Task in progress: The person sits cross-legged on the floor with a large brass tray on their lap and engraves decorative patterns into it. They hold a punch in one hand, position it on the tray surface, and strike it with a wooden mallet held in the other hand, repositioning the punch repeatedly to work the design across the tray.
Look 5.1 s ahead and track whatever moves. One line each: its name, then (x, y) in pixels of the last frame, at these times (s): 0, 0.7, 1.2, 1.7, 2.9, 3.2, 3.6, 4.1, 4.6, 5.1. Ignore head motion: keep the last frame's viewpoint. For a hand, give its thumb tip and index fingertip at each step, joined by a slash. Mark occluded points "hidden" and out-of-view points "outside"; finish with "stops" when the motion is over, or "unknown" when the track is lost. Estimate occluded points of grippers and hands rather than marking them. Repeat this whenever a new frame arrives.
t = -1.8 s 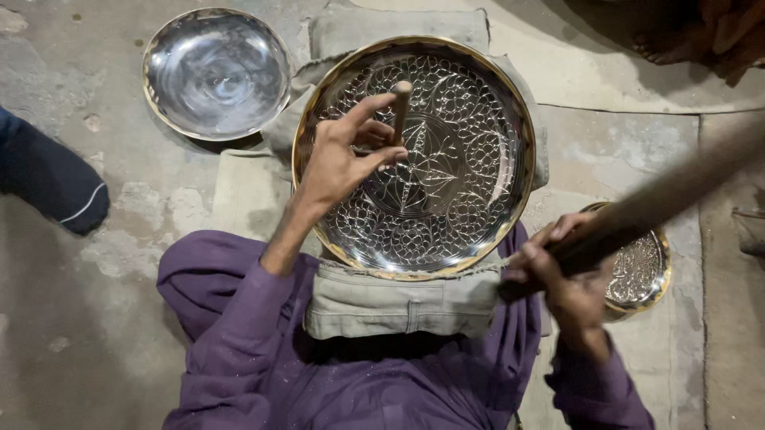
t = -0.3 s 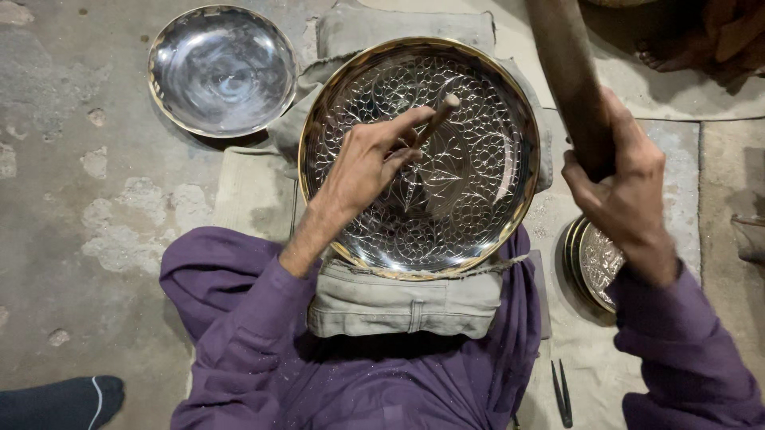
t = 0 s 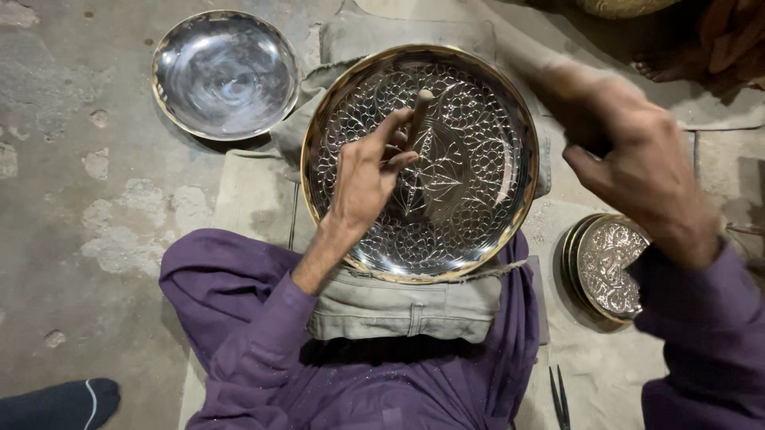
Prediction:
slim metal engraving punch: (416, 124) (395, 129) (409, 128) (408, 130) (379, 153) (409, 131) (447, 162) (441, 161) (435, 131) (447, 144)
long wooden mallet stick: (562, 102) (505, 46) (501, 89) (507, 92) (507, 116) (500, 85) (539, 148) (529, 176) (624, 231) (562, 124)
left hand: (412, 150)/(418, 114) (409, 151)/(392, 118) (413, 152)/(410, 118) (409, 156)/(406, 116) (397, 157)/(380, 144) (416, 154)/(410, 114) (422, 176)/(458, 150) (424, 174)/(456, 147) (426, 147)/(445, 115) (425, 157)/(457, 127)
right hand: (569, 133)/(556, 82) (551, 93)/(515, 28) (552, 110)/(523, 58) (543, 107)/(512, 54) (531, 112)/(478, 74) (534, 164)/(557, 97) (551, 201)/(568, 157) (548, 221)/(564, 187) (483, 275)/(496, 266) (543, 206)/(571, 167)

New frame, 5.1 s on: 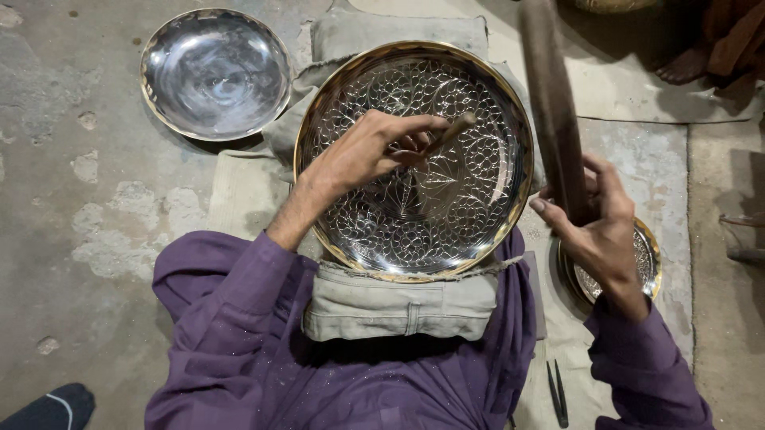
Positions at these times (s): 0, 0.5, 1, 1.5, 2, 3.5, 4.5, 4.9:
slim metal engraving punch: (441, 141) (343, 54) (401, 107) (429, 124) (447, 146) (393, 127) (433, 135) (404, 130)
long wooden mallet stick: (556, 119) (606, 135) (578, 104) (592, 99) (556, 138) (517, 82) (549, 104) (520, 68)
left hand: (420, 155)/(451, 124) (360, 85)/(344, 45) (402, 139)/(400, 84) (420, 145)/(435, 109) (420, 163)/(457, 135) (409, 148)/(394, 119) (419, 154)/(439, 123) (410, 156)/(398, 114)
right hand: (538, 201)/(565, 162) (537, 205)/(550, 205) (521, 179)/(535, 174) (535, 172)/(555, 164) (546, 204)/(577, 157) (555, 97)/(534, 57) (575, 160)/(568, 107) (552, 113)/(542, 43)

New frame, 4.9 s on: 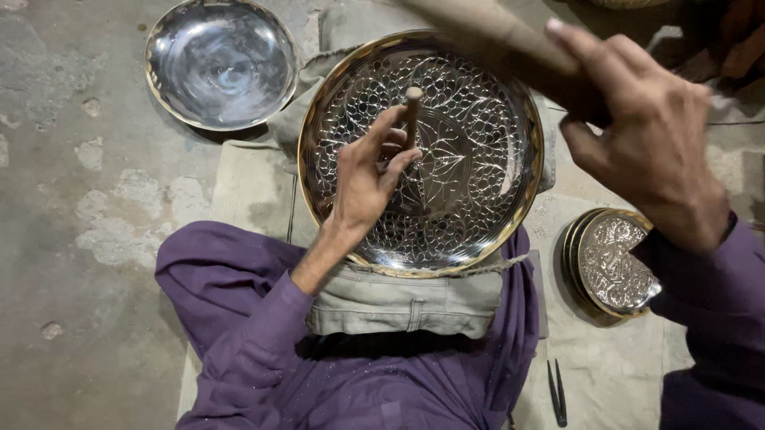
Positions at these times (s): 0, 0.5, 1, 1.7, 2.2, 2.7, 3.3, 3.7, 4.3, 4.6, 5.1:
slim metal engraving punch: (411, 124) (434, 127) (461, 163) (452, 140) (453, 142) (463, 160) (462, 187) (449, 132) (444, 133) (444, 133) (462, 155)
long wooden mallet stick: (532, 62) (537, 88) (579, 172) (552, 195) (560, 169) (537, 173) (548, 221) (574, 205) (605, 106) (586, 134) (546, 158)
left hand: (417, 150)/(405, 107) (426, 144)/(436, 110) (432, 165)/(465, 153) (434, 160)/(460, 125) (432, 156)/(460, 122) (443, 159)/(479, 146) (445, 177)/(474, 181) (437, 146)/(461, 118) (435, 152)/(452, 120) (437, 153)/(452, 124) (437, 170)/(472, 145)
right hand: (563, 110)/(557, 37) (571, 146)/(579, 67) (553, 218)/(568, 190) (545, 247)/(558, 216) (553, 223)/(575, 174) (551, 226)/(570, 183) (537, 237)/(545, 229) (544, 233)/(565, 216) (576, 175)/(602, 126) (584, 173)/(584, 120) (562, 211)/(580, 174)

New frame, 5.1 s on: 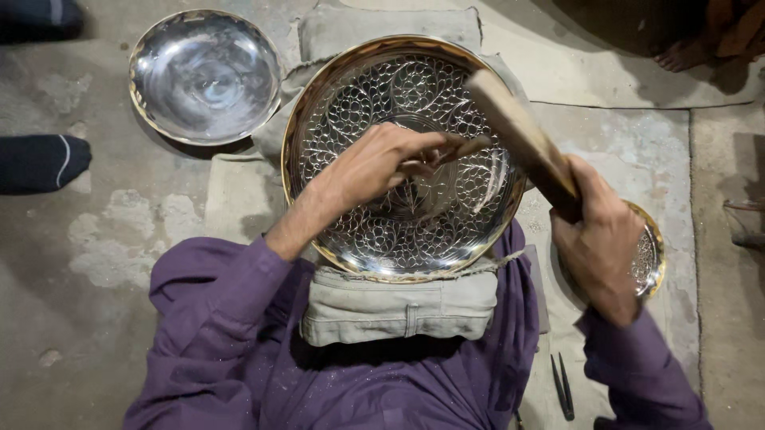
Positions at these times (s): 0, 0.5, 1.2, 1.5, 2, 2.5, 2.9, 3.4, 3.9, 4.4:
slim metal engraving punch: (452, 155) (445, 139) (398, 130) (406, 130) (424, 125) (449, 142) (442, 123) (453, 150) (453, 160) (452, 146)
long wooden mallet stick: (535, 153) (536, 184) (500, 91) (506, 71) (556, 69) (565, 130) (563, 168) (533, 166) (571, 199) (528, 179)
left hand: (428, 171)/(461, 144) (431, 145)/(456, 127) (409, 145)/(392, 115) (415, 145)/(400, 113) (421, 147)/(425, 111) (426, 161)/(458, 127) (424, 142)/(453, 108) (426, 156)/(461, 142) (426, 158)/(459, 152) (425, 158)/(460, 134)
right hand: (556, 205)/(570, 167) (542, 223)/(554, 199) (554, 124)/(546, 63) (556, 95)/(525, 36) (565, 120)/(559, 57) (567, 180)/(565, 121) (550, 213)/(577, 170) (543, 228)/(563, 174) (534, 236)/(552, 203) (538, 224)/(553, 192)

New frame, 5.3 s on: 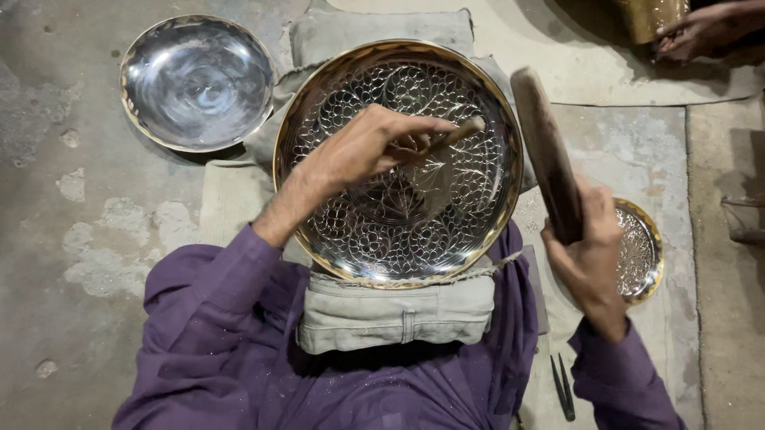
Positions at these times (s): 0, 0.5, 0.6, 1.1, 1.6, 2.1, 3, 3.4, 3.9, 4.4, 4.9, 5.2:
slim metal engraving punch: (447, 141) (455, 164) (454, 166) (450, 142) (390, 123) (390, 120) (392, 125) (411, 125) (435, 131) (453, 159) (342, 123) (218, 181)
long wooden mallet stick: (551, 161) (527, 194) (571, 205) (552, 185) (532, 67) (525, 67) (524, 78) (534, 89) (540, 134) (556, 170) (577, 188) (525, 170)
left hand: (422, 156)/(455, 128) (427, 162)/(456, 159) (430, 160)/(457, 159) (419, 154)/(451, 127) (404, 143)/(383, 103) (404, 142)/(387, 111) (404, 146)/(389, 116) (405, 144)/(411, 113) (413, 149)/(438, 118) (428, 167)/(464, 152) (367, 144)/(363, 98) (254, 192)/(230, 176)
right hand: (548, 223)/(571, 181) (534, 237)/(553, 209) (531, 236)/(546, 221) (539, 218)/(554, 189) (570, 127)/(586, 57) (564, 72)/(523, 25) (530, 100)/(522, 38) (555, 123)/(551, 55) (580, 176)/(569, 117) (553, 206)/(567, 176) (529, 226)/(547, 207) (490, 222)/(506, 199)

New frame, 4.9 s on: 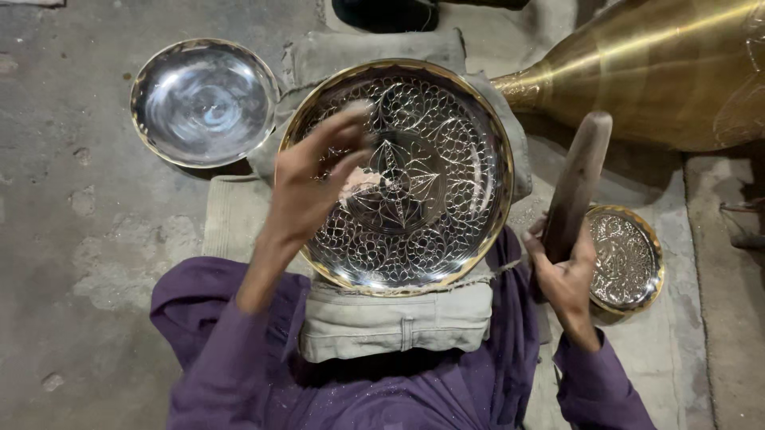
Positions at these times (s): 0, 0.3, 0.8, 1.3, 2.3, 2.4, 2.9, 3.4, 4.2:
slim metal engraving punch: (341, 137) (222, 195) (307, 237) (271, 223) (397, 97) (405, 101) (427, 107) (427, 115) (430, 114)
long wooden mallet stick: (574, 197) (521, 180) (503, 183) (529, 178) (575, 131) (573, 130) (550, 116) (556, 107) (544, 119)
left hand: (365, 157)/(361, 113) (257, 205)/(234, 190) (322, 229)/(320, 244) (289, 217)/(290, 210) (397, 123)/(401, 65) (400, 125)/(411, 73) (402, 130)/(437, 93) (408, 132)/(445, 93) (404, 129)/(446, 92)
right hand: (528, 235)/(545, 216) (488, 232)/(504, 209) (482, 229)/(499, 202) (497, 221)/(518, 199) (541, 203)/(577, 157) (550, 206)/(590, 149) (542, 178)/(577, 119) (546, 170)/(571, 113) (549, 176)/(568, 110)

